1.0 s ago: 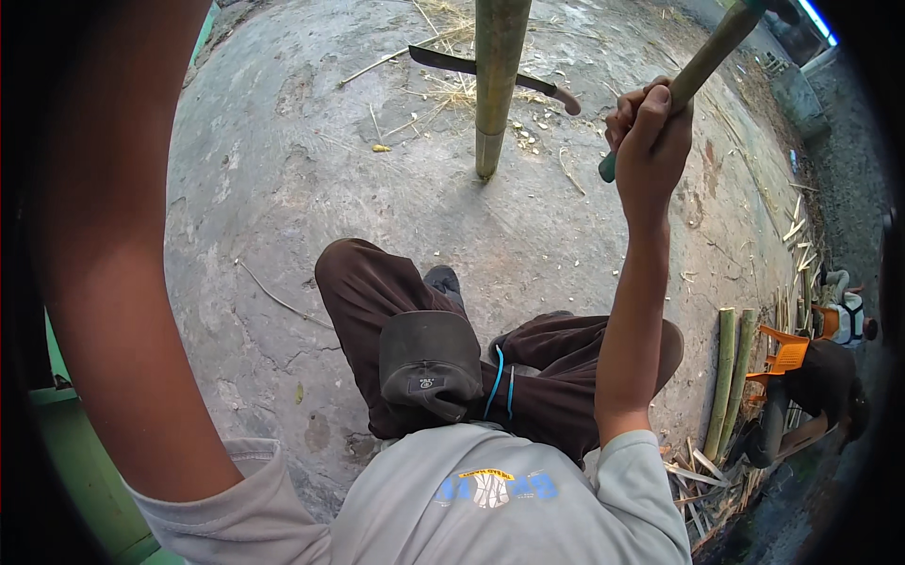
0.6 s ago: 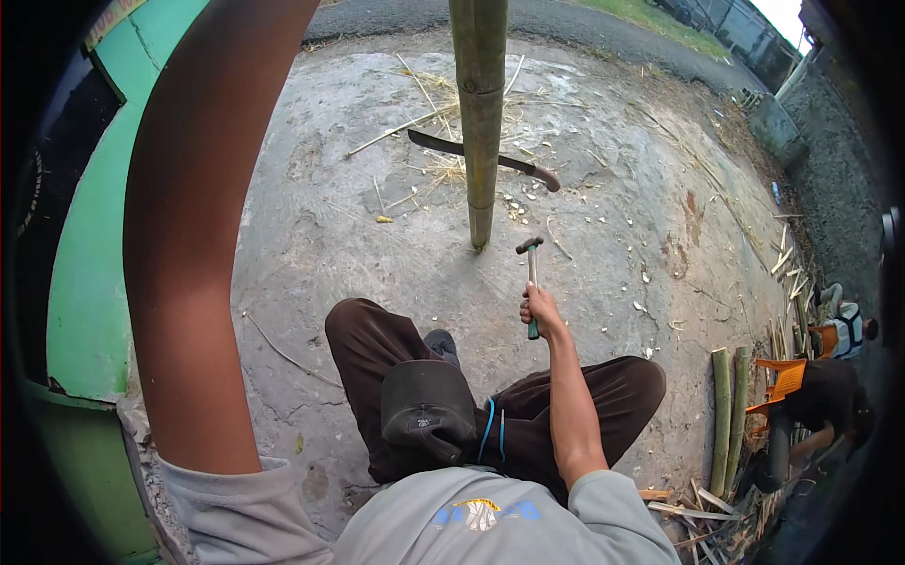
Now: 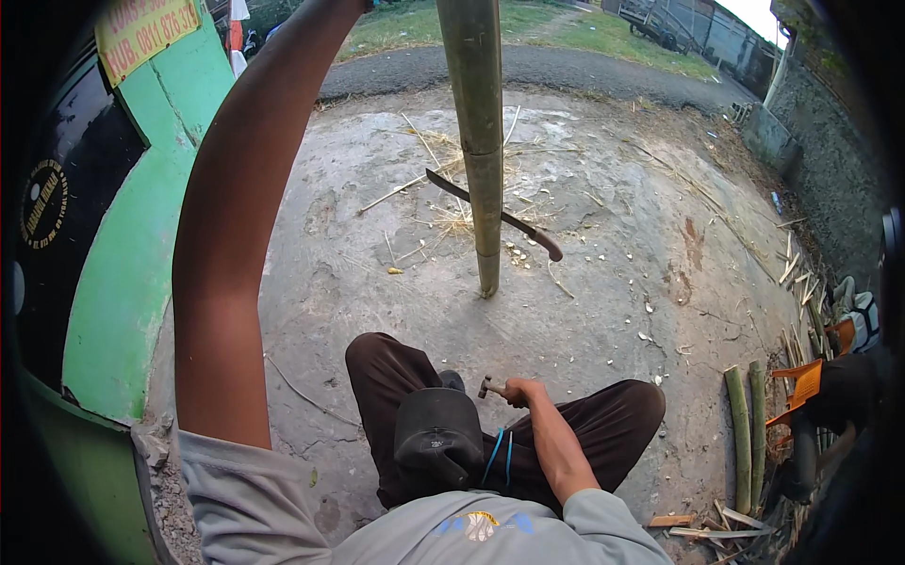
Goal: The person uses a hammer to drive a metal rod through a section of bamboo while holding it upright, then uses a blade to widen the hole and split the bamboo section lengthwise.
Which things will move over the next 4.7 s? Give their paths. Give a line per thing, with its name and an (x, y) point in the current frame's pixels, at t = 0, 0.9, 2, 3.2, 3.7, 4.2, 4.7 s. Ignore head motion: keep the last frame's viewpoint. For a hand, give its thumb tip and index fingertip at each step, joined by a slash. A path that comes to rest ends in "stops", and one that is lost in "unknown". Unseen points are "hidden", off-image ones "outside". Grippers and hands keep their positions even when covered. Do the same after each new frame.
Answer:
green bamboo pole: (479, 120) (527, 137) (516, 142) (501, 139) (495, 122) (497, 151) (493, 164)
machete with wooden handle: (506, 219) (547, 255) (507, 272) (514, 264) (508, 244) (496, 244) (484, 244)
hammer with green-tipped handle: (498, 390) (504, 395) (517, 400) (517, 400) (503, 395) (514, 358) (577, 266)
right hand: (499, 392)/(507, 401) (497, 393)/(505, 398) (497, 298)/(493, 293) (511, 346)/(518, 334) (516, 409)/(517, 400) (524, 368)/(529, 372) (571, 288)/(574, 276)

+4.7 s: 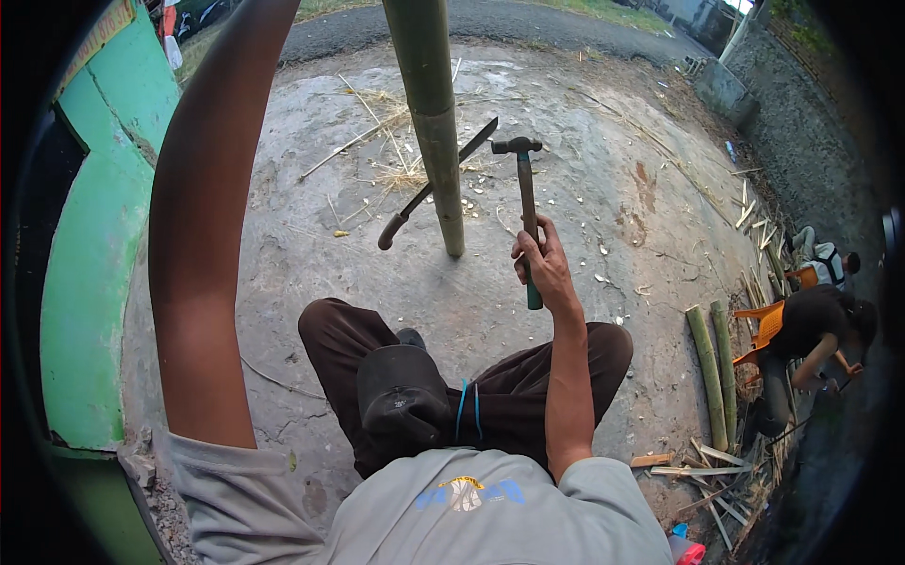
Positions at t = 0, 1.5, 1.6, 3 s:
green bamboo pole: (431, 106) (458, 108) (462, 110) (477, 115)
hammer with green-tipped handle: (527, 205) (572, 97) (579, 104) (549, 171)
right hand: (522, 229)/(524, 217) (558, 158)/(563, 144) (562, 161)/(568, 149) (556, 200)/(566, 203)

